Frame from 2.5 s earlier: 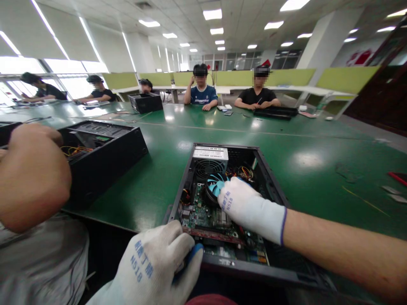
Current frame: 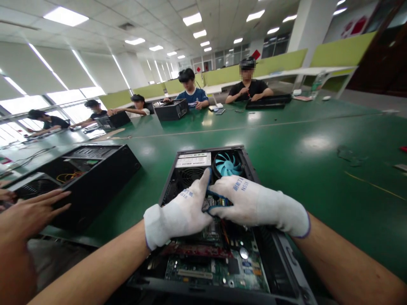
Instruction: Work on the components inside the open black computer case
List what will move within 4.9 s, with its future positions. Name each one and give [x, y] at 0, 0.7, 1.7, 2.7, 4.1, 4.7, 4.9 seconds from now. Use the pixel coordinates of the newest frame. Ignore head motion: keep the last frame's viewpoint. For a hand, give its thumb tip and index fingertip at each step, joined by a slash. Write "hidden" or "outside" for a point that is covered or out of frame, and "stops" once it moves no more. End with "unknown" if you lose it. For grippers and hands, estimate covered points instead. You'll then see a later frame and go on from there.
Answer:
black computer case with green motherboard: [213, 233] [213, 233] [213, 233] [213, 233] [213, 233] [194, 212] [178, 211]
CPU cooler with blue fan: [227, 165] [227, 165] [226, 163] [222, 163] [222, 166] [54, 167] [54, 167]
left hand: [212, 211]/[211, 169] [213, 213]/[216, 175] [205, 206]/[204, 198] [205, 205]/[209, 194] [208, 213]/[211, 194] [192, 237]/[187, 234] [182, 259]/[178, 248]
right hand: [212, 211]/[209, 200] [217, 209]/[215, 206] [213, 183]/[219, 177] [214, 180]/[220, 177] [216, 178]/[218, 172] [237, 186]/[230, 167] [215, 184]/[211, 167]

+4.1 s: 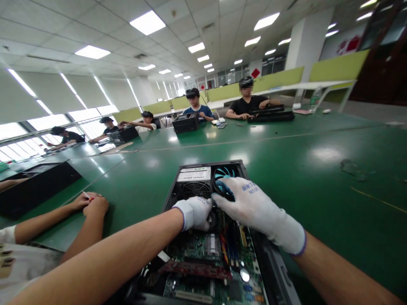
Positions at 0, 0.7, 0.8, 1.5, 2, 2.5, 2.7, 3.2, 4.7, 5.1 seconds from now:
black computer case with green motherboard: [210, 241] [194, 227] [179, 225] [99, 220] [89, 215] [72, 201] stops
CPU cooler with blue fan: [225, 180] [69, 180] stops
black computer case with dark motherboard: [186, 124] [186, 124] [186, 124] [186, 124] [186, 124] [186, 124] [186, 124] [174, 147] [183, 196] [183, 206]
left hand: [208, 228]/[212, 208] [189, 252]/[185, 248] [180, 275]/[177, 264] [125, 226]/[129, 228] [113, 205]/[114, 210] [172, 232]/[169, 229] [157, 226]/[159, 225] [102, 221]/[120, 220] [156, 229]/[151, 217] [162, 231]/[162, 217]
right hand: [214, 193]/[217, 187] [233, 202]/[229, 182] [213, 199]/[210, 182] unknown

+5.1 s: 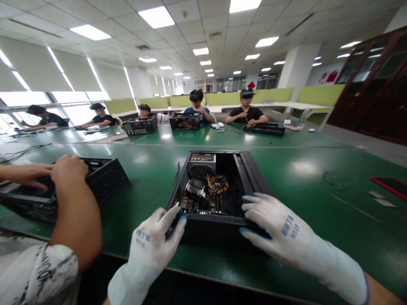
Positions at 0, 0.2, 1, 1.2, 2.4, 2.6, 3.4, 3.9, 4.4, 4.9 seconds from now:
black computer case with dark motherboard: [219, 193] [220, 198] [222, 211] [219, 211] [222, 215] [223, 216] [225, 214] [229, 215] [230, 215] [233, 217]
finned metal CPU heatsink: [196, 188] [196, 188] [196, 188] [196, 188] [195, 199] [195, 199] [219, 188] [221, 185] [224, 184] [229, 184]
left hand: [182, 219]/[180, 207] [185, 232]/[181, 217] [188, 264]/[183, 245] [189, 264]/[184, 246] [189, 262]/[184, 245] [190, 261]/[185, 244] [189, 262]/[185, 245] [189, 262]/[184, 244] [188, 265]/[183, 245] [187, 241]/[186, 226]
right hand: [245, 235]/[241, 221] [255, 247]/[251, 231] [284, 276]/[265, 248] [244, 226]/[237, 205] [198, 208]/[205, 197] [200, 207]/[205, 196] [224, 194]/[230, 185] [219, 186]/[224, 181] [227, 186]/[228, 180] [232, 189]/[233, 181]

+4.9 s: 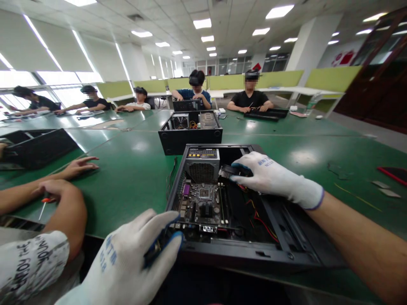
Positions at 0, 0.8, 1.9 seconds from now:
finned metal CPU heatsink: [229, 172] [246, 170] [251, 171]
left hand: [180, 234]/[179, 217] [204, 200]/[208, 188] [205, 194]/[206, 189]

